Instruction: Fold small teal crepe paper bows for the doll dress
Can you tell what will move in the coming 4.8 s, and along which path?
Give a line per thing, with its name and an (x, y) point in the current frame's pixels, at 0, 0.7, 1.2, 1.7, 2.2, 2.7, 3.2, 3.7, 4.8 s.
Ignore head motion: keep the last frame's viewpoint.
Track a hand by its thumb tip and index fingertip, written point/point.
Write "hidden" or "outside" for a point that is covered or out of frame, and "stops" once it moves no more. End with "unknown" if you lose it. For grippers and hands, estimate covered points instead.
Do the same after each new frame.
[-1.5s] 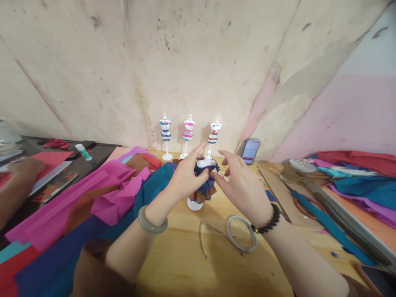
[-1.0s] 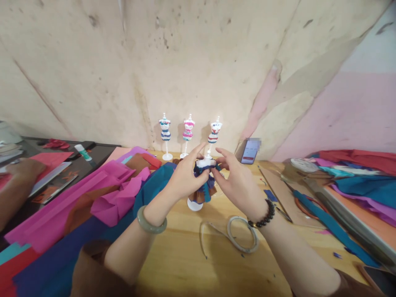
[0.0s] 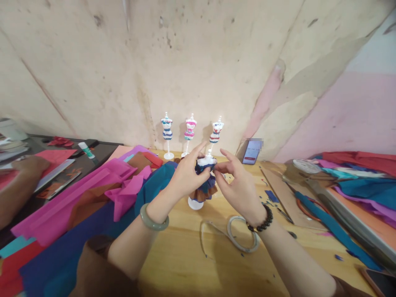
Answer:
small teal zigzag paper strip: (213, 172) (212, 173) (212, 176) (212, 179) (222, 180) (226, 174) (226, 172) (226, 171) (224, 169)
left hand: (208, 169)/(208, 140) (206, 170)/(210, 141) (205, 161)/(208, 142) (205, 160)/(207, 166) (206, 160)/(208, 165) (206, 160)/(209, 165) (206, 159)/(206, 166) (211, 168)/(212, 163) (209, 166)/(211, 158)
right hand: (218, 172)/(218, 150) (221, 167)/(226, 145) (223, 172)/(223, 164) (205, 182)/(207, 180) (213, 174)/(208, 173) (214, 170)/(212, 171) (213, 167)/(211, 168) (215, 167)/(213, 168) (220, 166)/(216, 165)

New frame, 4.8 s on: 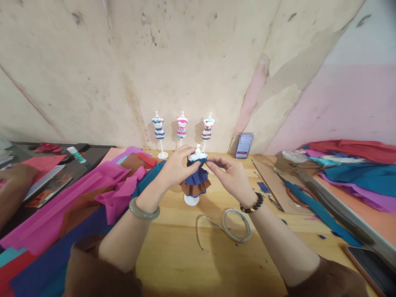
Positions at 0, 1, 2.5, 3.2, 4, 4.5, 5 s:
mini mannequin in blue and brown paper dress: (196, 179) (195, 174) (214, 196) (217, 194) (216, 194) (204, 187) (192, 173)
small thread snips: (283, 221) (272, 220) (223, 165) (219, 163) (218, 164) (231, 162) (234, 168)
small teal zigzag paper strip: (214, 164) (208, 158) (217, 152) (221, 149) (220, 149) (227, 157) (228, 162)
left hand: (199, 162)/(201, 154) (197, 156)/(198, 148) (210, 157)/(209, 155) (214, 156)/(211, 155) (212, 158)/(212, 156) (203, 158)/(201, 155) (192, 152)/(189, 149)
right hand: (209, 162)/(206, 161) (279, 230)/(268, 223) (223, 170)/(216, 166) (223, 168)/(216, 163) (220, 167)/(214, 168) (230, 160)/(227, 166) unknown

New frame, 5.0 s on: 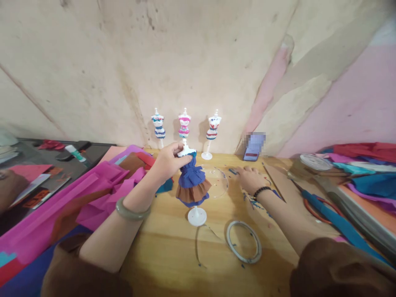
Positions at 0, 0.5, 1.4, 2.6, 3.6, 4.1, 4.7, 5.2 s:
mini mannequin in blue and brown paper dress: (192, 183) (197, 187) (211, 178) (235, 147) (229, 139) stops
left hand: (192, 158)/(190, 154) (204, 163)/(195, 154) (206, 183)/(208, 170) (190, 198)/(189, 186) (188, 201)/(190, 191) (187, 202)/(190, 192) (185, 203)/(189, 192) (188, 201)/(190, 191)

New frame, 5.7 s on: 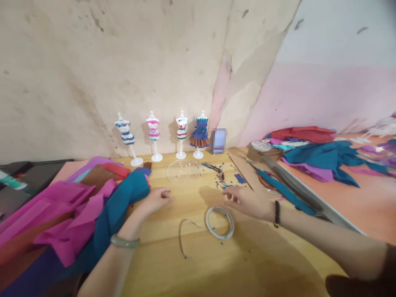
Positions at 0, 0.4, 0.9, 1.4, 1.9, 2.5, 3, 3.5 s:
small thread snips: (218, 172) (218, 172) (218, 172) (218, 172) (212, 165) hidden hidden (233, 175)
white tape roll: (220, 223) (220, 225) (243, 220) stops
long teal crepe paper sheet: (114, 209) (114, 209) (114, 209) (114, 209) (114, 209) (114, 209) (102, 225) outside
left hand: (173, 199)/(173, 193) (183, 231)/(187, 220) (186, 197)/(192, 191) (165, 186)/(167, 185) (158, 185)/(159, 184) (160, 186)/(161, 184) (144, 181)/(145, 177) (155, 201)/(160, 196)
right hand: (227, 198)/(221, 194) (229, 216)/(219, 211) (238, 196)/(228, 193) (197, 180)/(193, 182) (208, 170)/(208, 167) (223, 169)/(224, 170) (222, 170)/(219, 166) (206, 218)/(198, 217)

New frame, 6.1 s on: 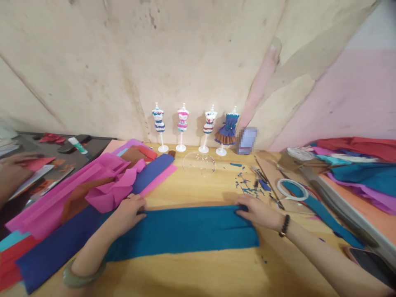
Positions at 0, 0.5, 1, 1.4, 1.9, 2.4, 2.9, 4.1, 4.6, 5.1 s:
long teal crepe paper sheet: (183, 230) (202, 203) (199, 203) (201, 203) (201, 203) (198, 201) (198, 195) (197, 195) (199, 196) (201, 197)
left hand: (143, 212)/(143, 215) (159, 180)/(163, 178) (188, 226)/(192, 206) (188, 228)/(191, 207) (168, 212)/(176, 212) (140, 205)/(147, 205) (145, 195)/(144, 188) (145, 193)/(145, 183) (145, 194)/(143, 181) (146, 194)/(148, 182)
right hand: (238, 211)/(236, 212) (260, 201)/(255, 196) (253, 230)/(242, 221) (259, 225)/(246, 218) (266, 225)/(259, 222) (269, 216)/(261, 216) (268, 206)/(261, 199) (266, 206)/(261, 197) (269, 206)/(265, 196) (243, 230)/(239, 210)

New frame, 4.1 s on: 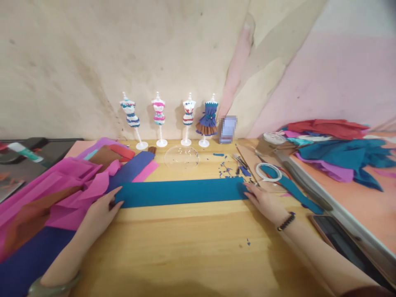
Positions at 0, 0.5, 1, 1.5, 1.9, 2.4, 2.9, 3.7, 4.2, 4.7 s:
long teal crepe paper sheet: (181, 192) (183, 193) (186, 194) (187, 193) (189, 194) (189, 193) (186, 193) (183, 192) (187, 194) (179, 202)
left hand: (121, 200)/(121, 188) (122, 200)/(119, 186) (122, 200)/(124, 187) (191, 232)/(190, 204) (192, 232)/(190, 205) (141, 226)/(140, 203) (178, 223)/(175, 197) (180, 215)/(178, 195) (147, 199)/(145, 185) (123, 194)/(131, 182)
right hand: (247, 192)/(242, 184) (250, 192)/(246, 183) (228, 219)/(223, 200) (228, 216)/(223, 198) (197, 224)/(191, 205) (197, 225)/(191, 205) (195, 223)/(190, 203) (238, 196)/(233, 189) (231, 191)/(227, 187) (232, 198)/(226, 193)

